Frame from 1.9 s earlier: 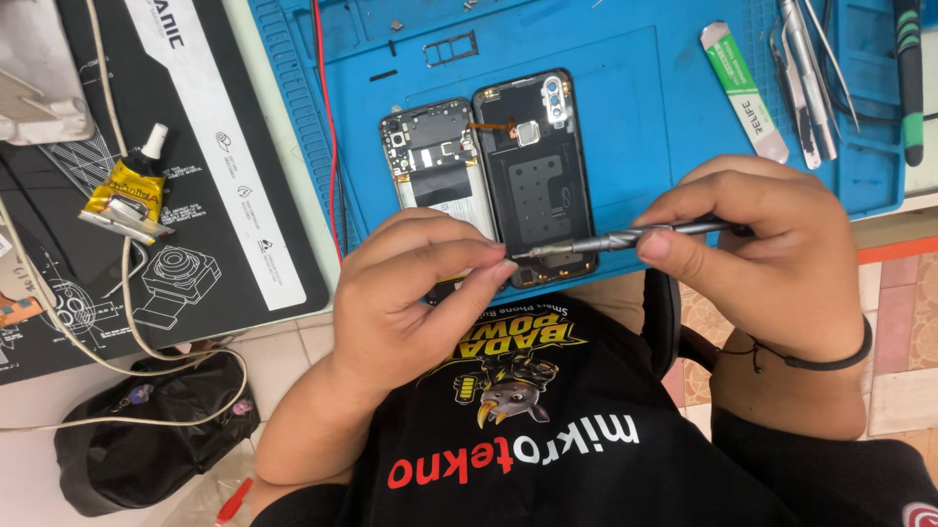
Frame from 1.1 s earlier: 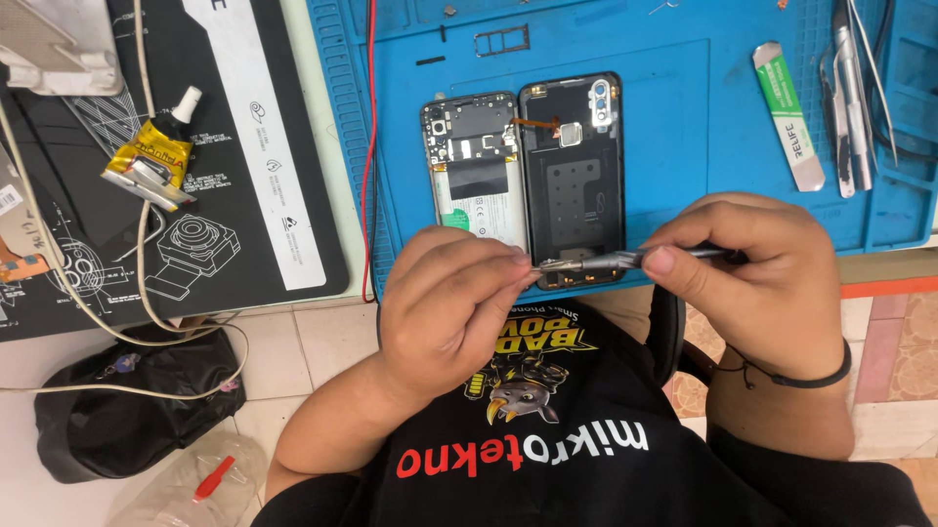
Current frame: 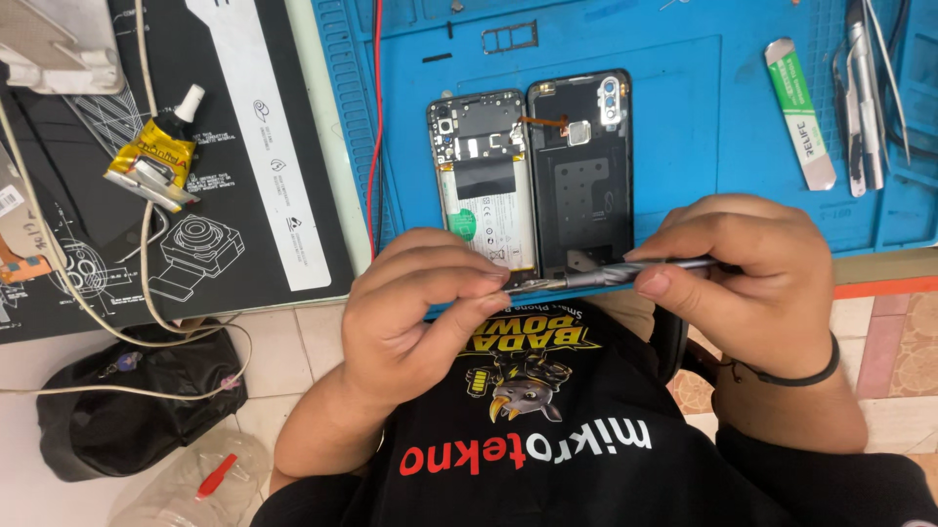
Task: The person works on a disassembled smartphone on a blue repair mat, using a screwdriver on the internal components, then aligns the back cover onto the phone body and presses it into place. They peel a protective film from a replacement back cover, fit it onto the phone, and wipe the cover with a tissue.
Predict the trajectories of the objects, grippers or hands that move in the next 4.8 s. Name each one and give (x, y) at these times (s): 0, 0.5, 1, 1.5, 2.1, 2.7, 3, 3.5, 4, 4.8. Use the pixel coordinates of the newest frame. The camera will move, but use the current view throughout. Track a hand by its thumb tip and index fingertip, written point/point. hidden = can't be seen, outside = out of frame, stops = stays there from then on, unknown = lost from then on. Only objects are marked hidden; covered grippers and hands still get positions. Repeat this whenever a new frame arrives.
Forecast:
gray precision screwdriver: (623, 272) (623, 277) (660, 124) hidden hidden hidden hidden hidden (618, 199) (604, 256)
left hand: (506, 299)/(493, 282) (515, 300)/(507, 286) (551, 260)/(529, 201) (580, 264)/(544, 193) (588, 268)/(548, 203) (580, 270)/(539, 215) (580, 275)/(538, 222) (568, 278)/(531, 226) (515, 239)/(502, 211) (498, 291)/(489, 276)
right hand: (637, 280)/(649, 256) (637, 290)/(658, 255) (694, 133)/(706, 100) (523, 107)/(510, 88) (474, 92)/(465, 51) (485, 94)/(489, 55) (474, 104)/(502, 60) (492, 105)/(491, 67) (632, 188)/(646, 189) (621, 252)/(623, 252)

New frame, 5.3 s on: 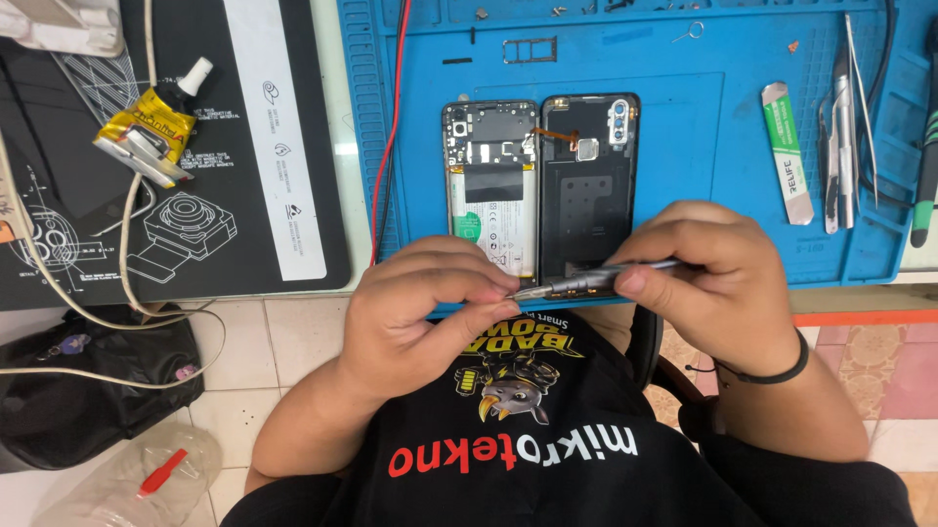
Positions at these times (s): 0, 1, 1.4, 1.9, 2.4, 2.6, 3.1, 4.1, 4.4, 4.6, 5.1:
gray precision screwdriver: (601, 277) hidden hidden hidden hidden hidden hidden (744, 143) stops
left hand: (513, 315)/(500, 294) (555, 290)/(517, 219) (550, 287)/(516, 219) (536, 278)/(505, 217) (533, 271)/(505, 213) (531, 269)/(504, 214) (528, 267)/(503, 217) (466, 294)/(429, 230) (409, 282)/(386, 189) (388, 272)/(369, 188) (419, 207)/(399, 136)
right hand: (617, 281)/(625, 264) (519, 183)/(505, 159) (497, 167)/(476, 121) (487, 168)/(475, 127) (468, 159)/(462, 122) (482, 162)/(481, 131) (477, 173)/(472, 147) (741, 178)/(745, 169) (470, 325)/(459, 261) (463, 310)/(428, 235) (454, 309)/(464, 215)

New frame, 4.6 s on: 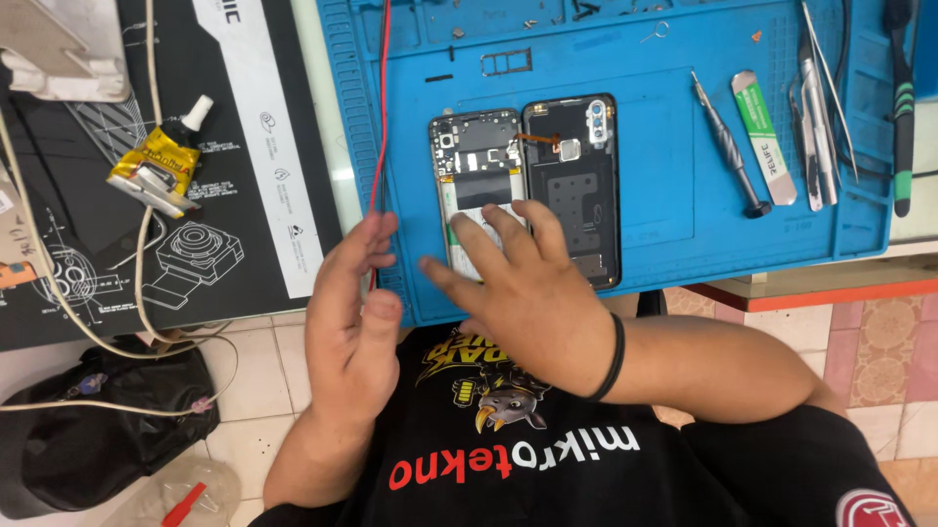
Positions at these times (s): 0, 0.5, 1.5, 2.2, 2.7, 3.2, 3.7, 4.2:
smartphone body with screen and battery: (484, 205) (484, 205) (484, 205) (491, 209) (569, 195) (577, 198) (581, 187) (587, 176)
dark phone back cover: (573, 192) (573, 192) (573, 192) (573, 192) (573, 192) (623, 163) (579, 92) (561, 94)
left hand: (392, 293)/(370, 215) (418, 228)/(395, 164) (445, 235)/(378, 163) (387, 178)/(403, 147) (526, 226)/(506, 168) (506, 209)/(496, 163) (521, 215)/(518, 163) (478, 211)/(476, 168)
right hand: (468, 328)/(429, 256) (459, 328)/(462, 234) (499, 320)/(480, 223) (477, 346)/(492, 207) (591, 241)/(617, 157) (564, 235)/(636, 142) (536, 255)/(610, 151) (572, 242)/(614, 144)

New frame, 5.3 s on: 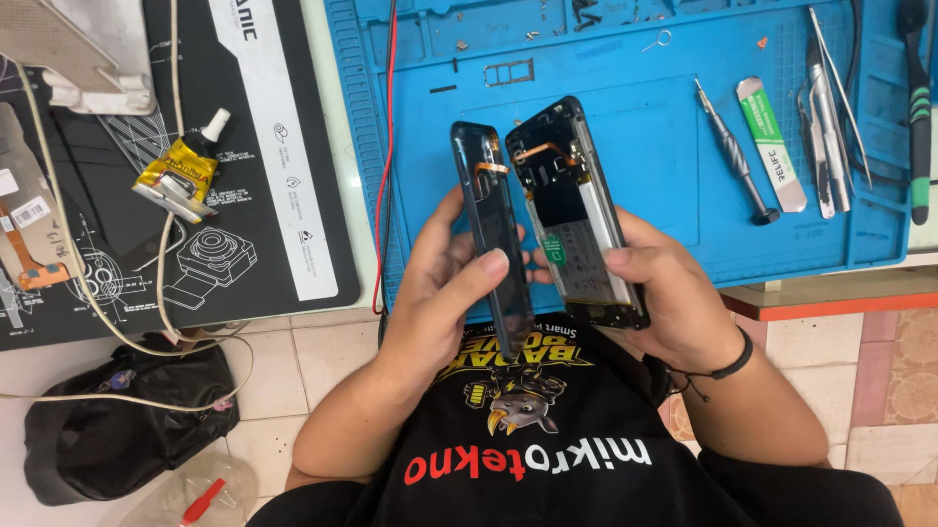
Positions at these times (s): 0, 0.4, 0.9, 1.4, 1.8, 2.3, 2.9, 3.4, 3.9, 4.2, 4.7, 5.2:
smartphone body with screen and battery: (576, 214) (559, 211) (499, 208) (470, 208) (461, 195) (436, 202) (413, 205) stops
dark phone back cover: (494, 237) (501, 234) (455, 226) (411, 246) (401, 245) (391, 225) (409, 217) (429, 200) (432, 193) stops
long black side button strip: (443, 88) (443, 88) (443, 88) (443, 88) (443, 88) (443, 88) (448, 135) (451, 168) (455, 171) hidden hidden hidden
left hand: (495, 258)/(478, 184) (495, 250)/(492, 194) (457, 248)/(440, 187) (433, 289)/(444, 244) (414, 299)/(426, 237) (407, 274)/(406, 207) (433, 262)/(409, 179) (456, 271)/(418, 175) (467, 268)/(415, 170) (470, 270)/(419, 174) stops
right hand: (609, 258)/(557, 213) (579, 258)/(547, 221) (502, 268)/(486, 232) (472, 264)/(460, 218) (471, 252)/(461, 206) (453, 250)/(472, 213) (461, 84)/(431, 42) (466, 174)/(469, 115) (466, 172)/(477, 93) (477, 175)/(476, 104) (477, 176)/(470, 133) (474, 176)/(472, 137)

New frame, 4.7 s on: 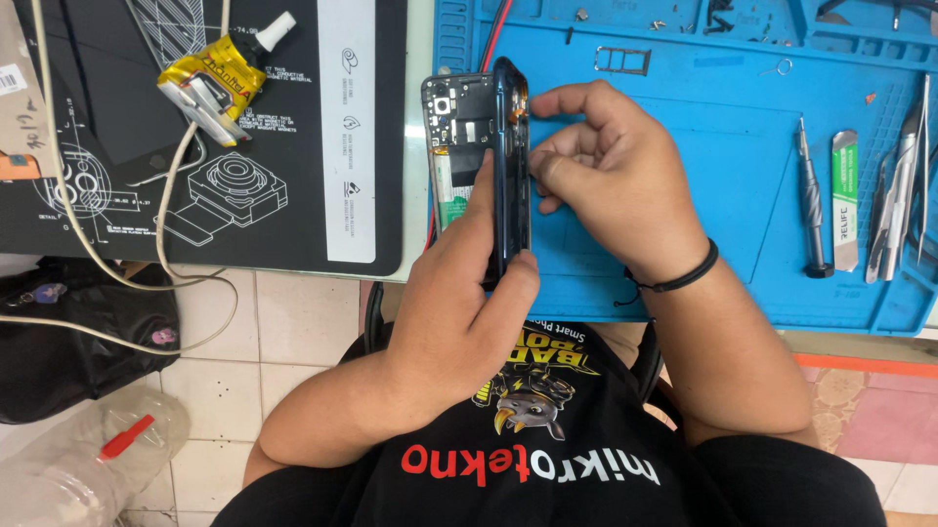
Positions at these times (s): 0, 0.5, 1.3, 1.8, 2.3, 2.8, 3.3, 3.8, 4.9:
dark phone back cover: (510, 176) (513, 177) (511, 171) (509, 171) (513, 173) (513, 173) (517, 176) (515, 178) (479, 187)
short black side button piece: (569, 37) (569, 37) (569, 37) (548, 124) (532, 192) hidden hidden hidden hidden
left hand: (527, 259)/(491, 145) (534, 261)/(494, 147) (530, 264)/(483, 154) (529, 262)/(483, 154) (536, 266)/(488, 154) (536, 265)/(490, 153) (540, 270)/(492, 164) (537, 272)/(492, 162) (481, 265)/(454, 151)
right hand: (537, 160)/(538, 110) (533, 159)/(539, 116) (614, 64)/(620, 25) (584, 37)/(581, 24) (543, 192)/(548, 109) (541, 192)/(552, 103) (530, 193)/(540, 105) (558, 181)/(551, 116) (528, 234)/(539, 154)

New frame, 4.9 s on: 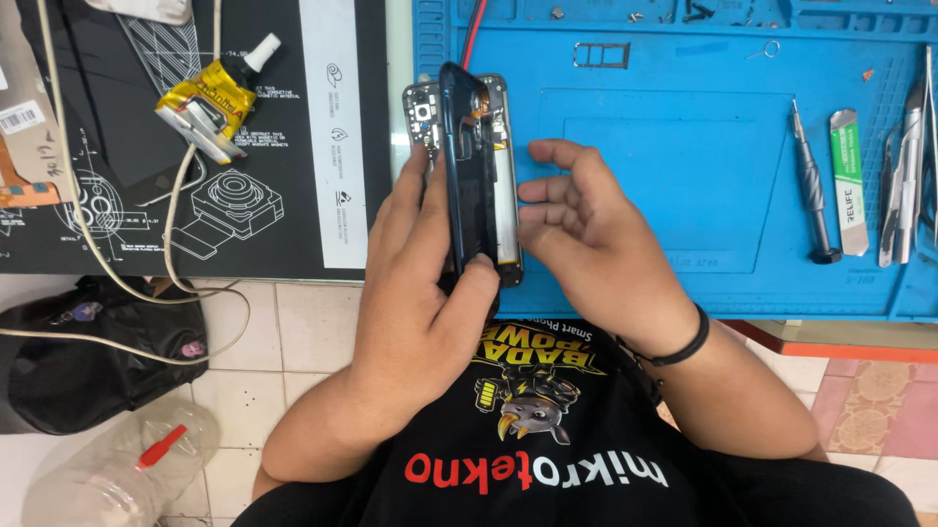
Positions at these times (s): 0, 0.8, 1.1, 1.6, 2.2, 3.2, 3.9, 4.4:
smartphone body with screen and battery: (466, 183) (524, 202) (589, 199) (602, 205) (598, 199) (579, 213) (588, 233) (577, 232)
dark phone back cover: (469, 187) (476, 193) (521, 182) (559, 188) (583, 189) (607, 130) (617, 182) (607, 190)
left hand: (476, 265)/(441, 153) (474, 271)/(488, 168) (510, 263)/(488, 138) (580, 255)/(543, 143) (602, 335)/(571, 179) (543, 247)/(545, 218) (563, 194)/(580, 158) (578, 248)/(579, 170)
right hand: (526, 233)/(534, 152) (538, 210)/(552, 193) (608, 208)/(626, 196) (615, 209)/(634, 197) (591, 247)/(621, 127) (637, 174)/(655, 117) (619, 213)/(651, 169) (602, 226)/(653, 174)

